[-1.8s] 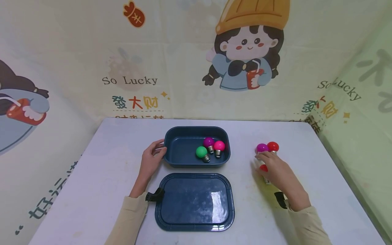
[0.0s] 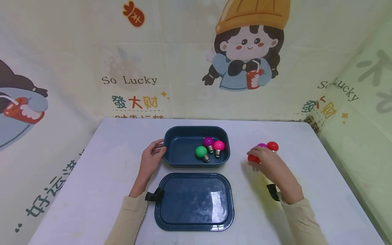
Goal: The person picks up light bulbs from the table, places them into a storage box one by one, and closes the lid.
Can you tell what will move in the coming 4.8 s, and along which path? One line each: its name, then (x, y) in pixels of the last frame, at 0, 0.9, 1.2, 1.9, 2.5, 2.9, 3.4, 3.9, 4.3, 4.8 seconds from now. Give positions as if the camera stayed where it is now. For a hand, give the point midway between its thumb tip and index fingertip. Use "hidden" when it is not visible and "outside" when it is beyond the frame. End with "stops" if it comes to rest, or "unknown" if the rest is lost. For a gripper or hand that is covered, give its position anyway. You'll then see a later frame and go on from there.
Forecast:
red light bulb: (254, 161) (236, 152) (231, 150) (221, 149) (216, 151) (213, 153) (210, 153) stops
right hand: (249, 163) (231, 154) (226, 152) (216, 151) (211, 152) (208, 154) (205, 156) (203, 156) (203, 155) (205, 153)

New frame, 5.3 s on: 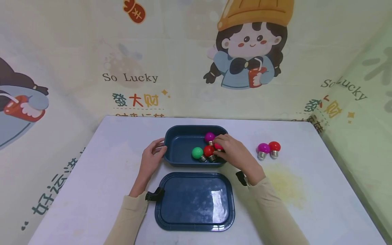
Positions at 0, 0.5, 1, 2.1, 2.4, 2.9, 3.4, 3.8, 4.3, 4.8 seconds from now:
right hand: (213, 150) (223, 150) (230, 150) (250, 152) (253, 153) (258, 151) stops

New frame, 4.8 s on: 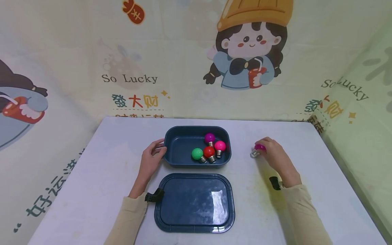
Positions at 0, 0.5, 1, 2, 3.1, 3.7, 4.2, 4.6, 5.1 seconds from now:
purple light bulb: (258, 148) (254, 143) (247, 141) (229, 141) (208, 143) (198, 146) (190, 149) (186, 151) (184, 153)
right hand: (259, 150) (253, 147) (245, 144) (228, 144) (206, 145) (195, 148) (187, 151) (183, 152) (180, 155)

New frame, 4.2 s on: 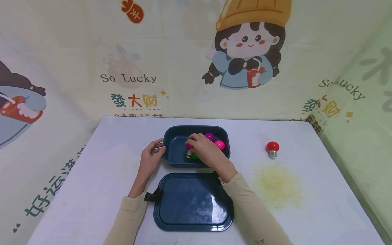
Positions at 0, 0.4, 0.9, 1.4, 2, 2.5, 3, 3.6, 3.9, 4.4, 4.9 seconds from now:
right hand: (186, 150) (182, 151) (179, 155) (179, 154) (181, 152) (192, 149) (206, 148) (219, 148) (226, 146) (236, 145) (250, 142)

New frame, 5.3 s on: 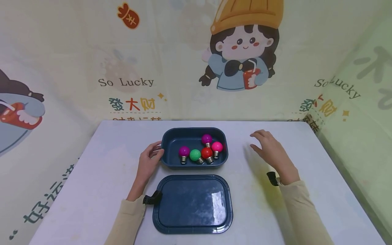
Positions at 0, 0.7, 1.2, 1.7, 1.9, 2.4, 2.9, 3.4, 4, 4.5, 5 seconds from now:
red light bulb: (270, 148) (270, 148) (270, 148) (270, 148) (270, 147) (269, 146) (264, 142) (256, 140) (245, 137) (236, 134) (223, 133)
right hand: (253, 142) (263, 143) (267, 145) (270, 146) (270, 147) (270, 147) (264, 143) (256, 140) (245, 138) (234, 135) (222, 133)

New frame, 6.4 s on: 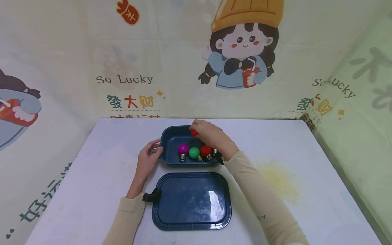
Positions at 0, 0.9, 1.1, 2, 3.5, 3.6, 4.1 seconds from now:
red light bulb: (195, 133) (189, 136) (189, 137) (188, 138) (190, 138) stops
right hand: (192, 136) (187, 139) (186, 139) (186, 141) (185, 140) (185, 139) (190, 139)

